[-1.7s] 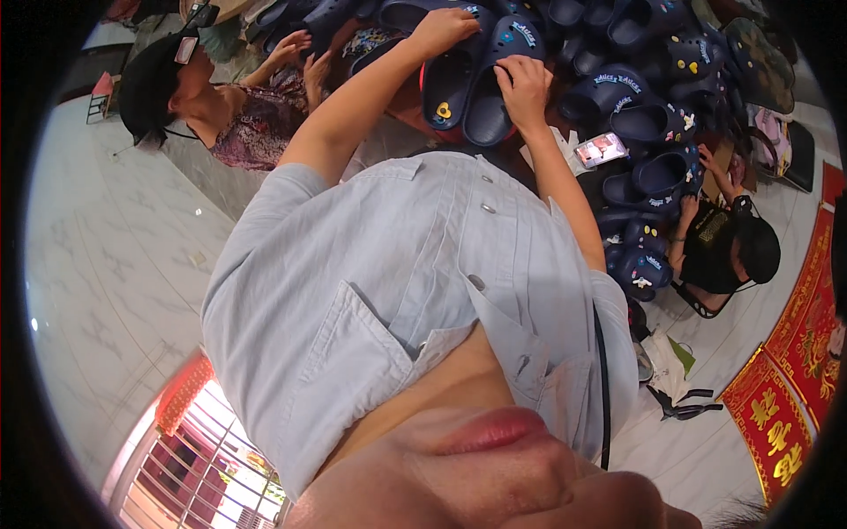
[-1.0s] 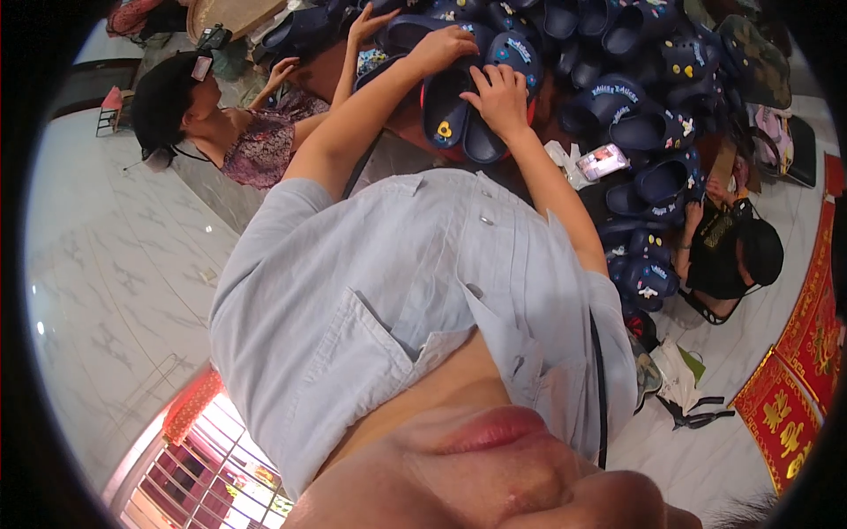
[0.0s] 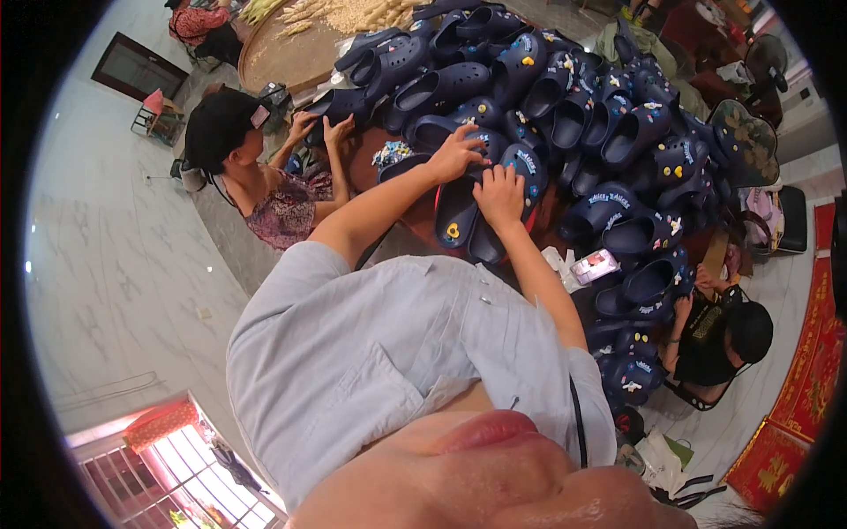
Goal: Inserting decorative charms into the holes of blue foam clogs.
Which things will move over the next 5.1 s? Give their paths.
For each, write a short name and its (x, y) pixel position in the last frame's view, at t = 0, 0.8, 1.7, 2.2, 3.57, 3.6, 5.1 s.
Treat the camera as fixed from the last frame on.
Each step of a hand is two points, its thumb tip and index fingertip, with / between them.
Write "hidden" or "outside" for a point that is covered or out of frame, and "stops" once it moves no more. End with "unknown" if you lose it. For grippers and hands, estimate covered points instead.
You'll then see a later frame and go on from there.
yellow heart charm: (453, 230) (453, 230) (453, 230) (453, 230) (456, 229) (456, 229) (455, 161)
left hand: (472, 162)/(484, 163) (467, 154)/(490, 154) (483, 160)/(489, 157) (474, 159)/(488, 158) (453, 231)/(458, 222) (455, 232)/(459, 225) (457, 158)/(456, 167)

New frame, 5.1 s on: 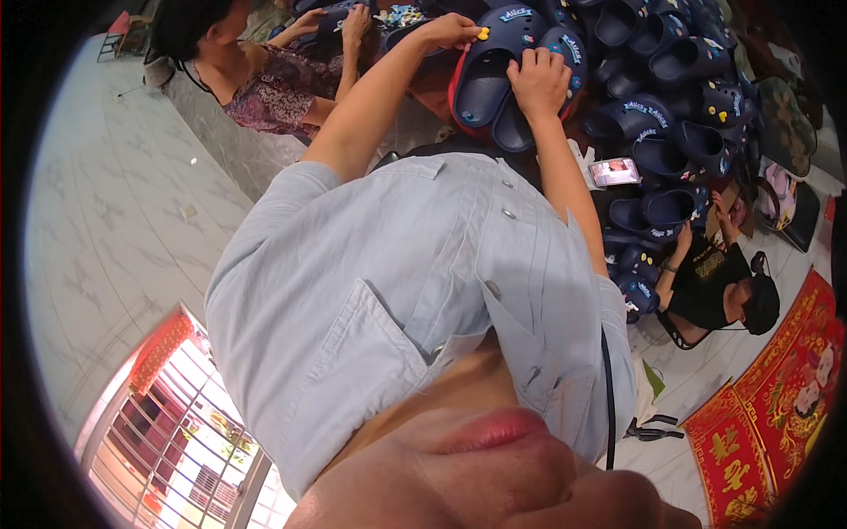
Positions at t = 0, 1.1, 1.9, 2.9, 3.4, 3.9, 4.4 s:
left hand: (483, 29)/(480, 39) (484, 39)/(484, 32) (490, 65)/(490, 39) (478, 59)/(487, 35) (461, 119)/(471, 113) (471, 113)/(469, 110) (471, 111)/(476, 106)
right hand: (513, 63)/(528, 58) (510, 65)/(525, 60) (512, 67)/(525, 60) (513, 62)/(526, 57) (512, 57)/(528, 53) (570, 70)/(571, 65) (600, 87)/(600, 82)

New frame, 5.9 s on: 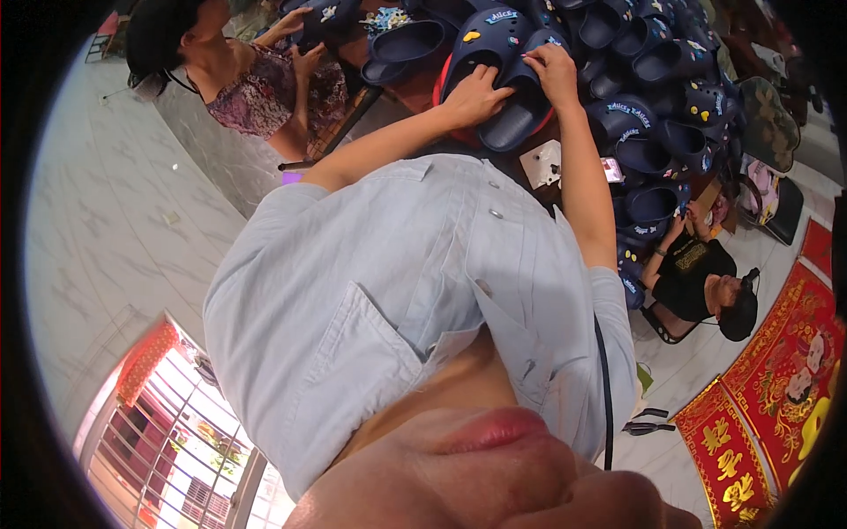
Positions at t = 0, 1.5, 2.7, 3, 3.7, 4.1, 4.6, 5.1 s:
navy foam clog: (482, 57) (487, 60) (587, 37) (607, 7) outside outside stops
navy foam clog: (527, 93) (530, 85) (617, 79) (637, 43) (639, 22) (647, 18) (647, 29) (647, 29)
yellow heart charm: (471, 36) (471, 36) (592, 13) outside outside hidden hidden hidden
left hand: (501, 107)/(518, 91) (445, 69)/(457, 53) (511, 91)/(520, 68) (508, 89)/(519, 66) (504, 93)/(518, 70) (503, 92)/(518, 70) (502, 87)/(515, 65) (499, 80)/(512, 61)
right hand: (526, 59)/(530, 57) (475, 90)/(481, 67) (600, 49)/(603, 56) (618, 14)/(622, 22) (618, 0)/outside (607, 16)/(616, 8) (548, 107)/(552, 99) (559, 125)/(567, 116)

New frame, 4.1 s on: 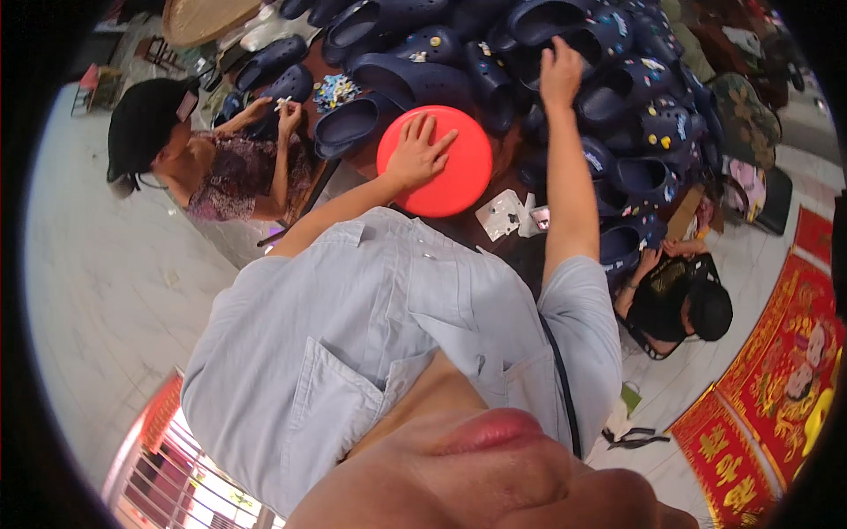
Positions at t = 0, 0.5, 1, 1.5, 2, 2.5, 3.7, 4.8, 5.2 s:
navy foam clog: (644, 177) (644, 177) (644, 177) (644, 177) (644, 177) (644, 177) (644, 178) (460, 180) (460, 180)
navy foam clog: (540, 165) (540, 165) (540, 165) (540, 165) (540, 165) (540, 165) (540, 165) (540, 165) (558, 147)
left hand: (446, 157)/(458, 132) (445, 152)/(455, 128) (442, 144)/(452, 122) (442, 142)/(455, 120) (431, 148)/(443, 127) (431, 147)/(444, 125) (431, 144)/(444, 123) (425, 116)/(427, 99) (386, 142)/(387, 122)
right hand: (546, 51)/(555, 39) (495, 162)/(498, 153) (509, 177)/(516, 167) (620, 119)/(615, 113) (643, 109)/(625, 101) (644, 109)/(631, 101) (638, 191)/(662, 191) (540, 159)/(544, 151) (557, 144)/(565, 136)

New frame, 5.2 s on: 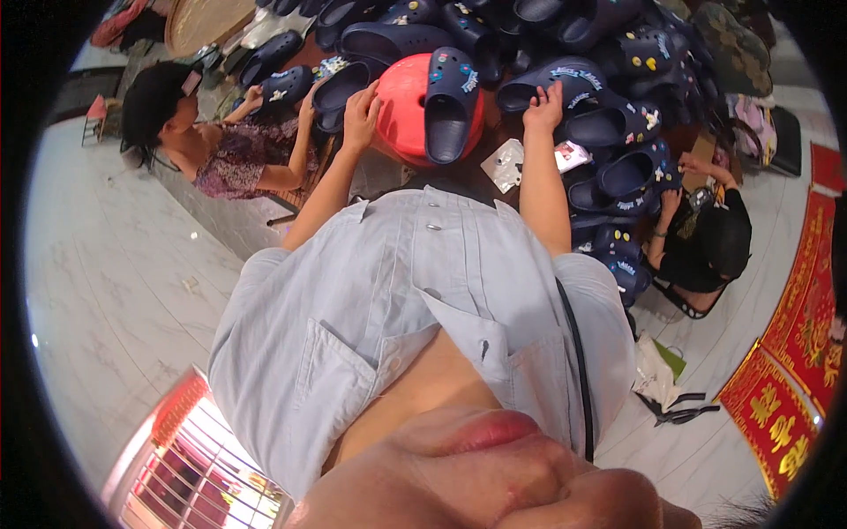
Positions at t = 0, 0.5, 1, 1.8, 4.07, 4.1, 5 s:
navy foam clog: (549, 85) (393, 52) (385, 114) (389, 106) (394, 103) stops
blue and white lettering charm: (470, 81) (470, 81) (470, 81) (478, 72) (449, 138) stops
left hand: (380, 100)/(378, 82) (347, 88)/(340, 66) (384, 82)/(382, 68) (444, 108)/(423, 70) stops
right hand: (551, 88)/(559, 82) (423, 82)/(433, 42) (396, 141)/(390, 109) (463, 74)/(494, 77) (488, 65)/(494, 66) (490, 66)/(495, 67) (451, 61)/(451, 47)

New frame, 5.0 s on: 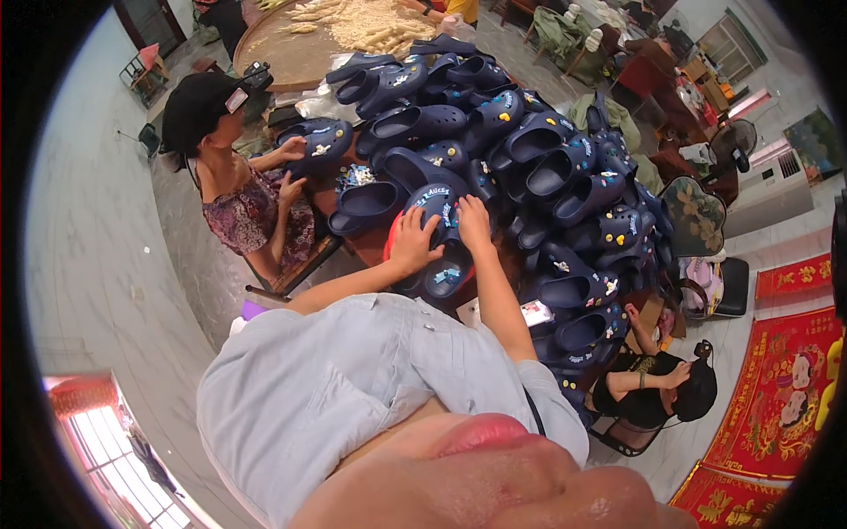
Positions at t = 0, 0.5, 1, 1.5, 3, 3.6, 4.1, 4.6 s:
left hand: (440, 249)/(438, 217) (441, 252)/(440, 220) (442, 254)/(441, 221) (441, 253)/(440, 219) (431, 238)/(425, 210) (423, 199)/(404, 201) (415, 198)/(405, 200) (413, 210)/(406, 212)
right hand: (460, 210)/(464, 197) (463, 214)/(465, 211) (458, 212)/(461, 212) (447, 267)/(446, 259) (442, 263)/(445, 253) (424, 235)/(441, 212) stops

